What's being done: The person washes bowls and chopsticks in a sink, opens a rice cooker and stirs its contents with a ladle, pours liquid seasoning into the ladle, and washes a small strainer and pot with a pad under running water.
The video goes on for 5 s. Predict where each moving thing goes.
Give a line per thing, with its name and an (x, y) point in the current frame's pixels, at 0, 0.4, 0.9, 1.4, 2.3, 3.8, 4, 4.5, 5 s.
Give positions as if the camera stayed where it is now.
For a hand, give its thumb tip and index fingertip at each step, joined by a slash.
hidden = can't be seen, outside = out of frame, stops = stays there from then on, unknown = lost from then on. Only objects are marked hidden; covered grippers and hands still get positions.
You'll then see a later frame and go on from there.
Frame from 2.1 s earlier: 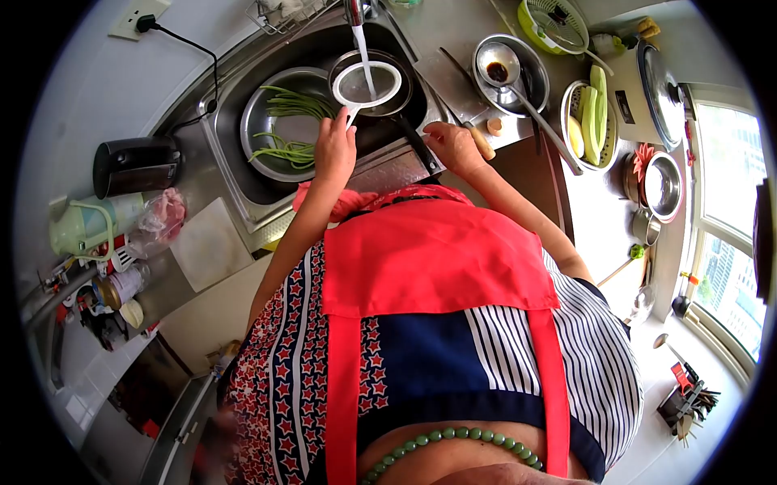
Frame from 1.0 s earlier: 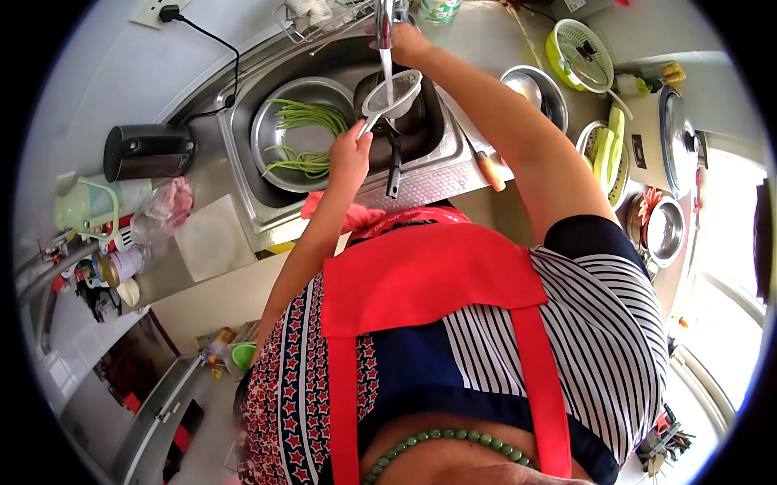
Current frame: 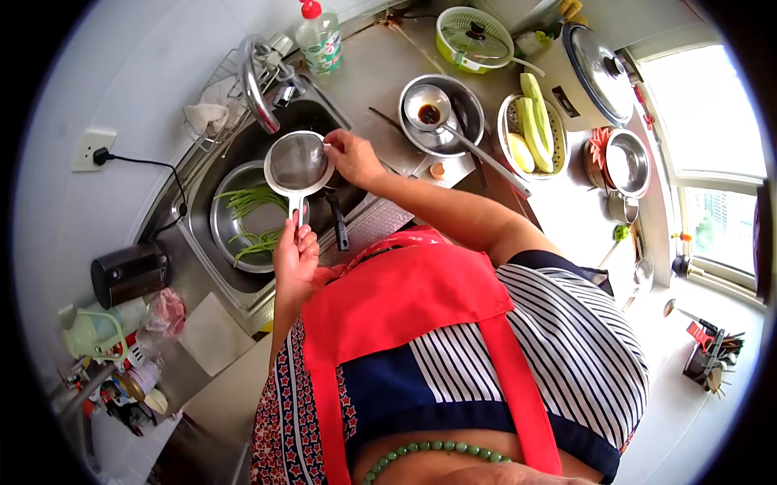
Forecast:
small white mesh strainer: (299, 164) (339, 125) (491, 16) (461, 31) (455, 38) stops
steel saucepan with black handle: (323, 172) (323, 172) (323, 172) (319, 156) (285, 181) (265, 183) (273, 188) (270, 191) (264, 196)
gray scouring pad: hidden hidden hidden hidden (203, 159) (278, 201) (285, 168) (284, 174) (282, 182)
left hand: (289, 219)/(300, 212) (324, 176)/(340, 174) (446, 70)/(445, 72) (338, 185)/(331, 181) (300, 226)/(297, 229) (283, 241)/(281, 244) (290, 244)/(288, 248) stops
right hand: (326, 149)/(329, 142) (350, 158)/(343, 168) (467, 33)/(460, 36) (477, 33)/(474, 46) (210, 159)/(204, 153) (286, 205)/(283, 204) (293, 172)/(292, 169) (293, 178)/(294, 175) (293, 188)/(289, 185)

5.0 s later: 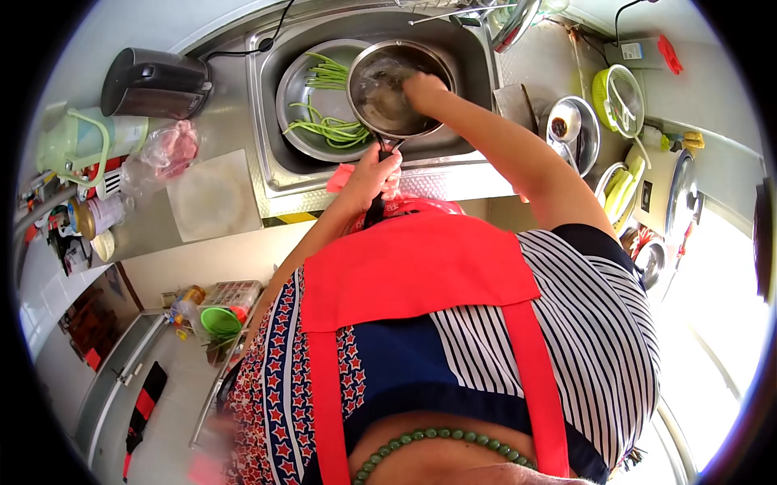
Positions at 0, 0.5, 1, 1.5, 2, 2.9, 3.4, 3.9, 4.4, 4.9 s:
steel saucepan with black handle: (399, 89) (397, 87) (400, 87) (397, 80) (394, 82) (411, 87) (424, 93) (413, 92) (425, 97) (412, 86)
gray scouring pad: (404, 85) (402, 77) (359, 84) (352, 57) (347, 94) (442, 126) (392, 117) (415, 133) (420, 124) (413, 62)
left hand: (403, 155)/(395, 158) (400, 152)/(393, 156) (402, 157)/(395, 157) (400, 151)/(392, 153) (402, 156)/(393, 156) (407, 165)/(401, 161) (417, 167)/(412, 164) (413, 163)/(405, 159) (416, 163)/(409, 161) (416, 154)/(407, 154)
right hand: (413, 98)/(408, 92) (412, 91)/(412, 89) (361, 96)/(352, 86) (351, 57)/(359, 51) (343, 92)/(344, 85) (448, 127)/(431, 126) (403, 129)/(401, 126) (429, 139)/(422, 136) (430, 134)/(422, 138) (434, 56)/(433, 51)

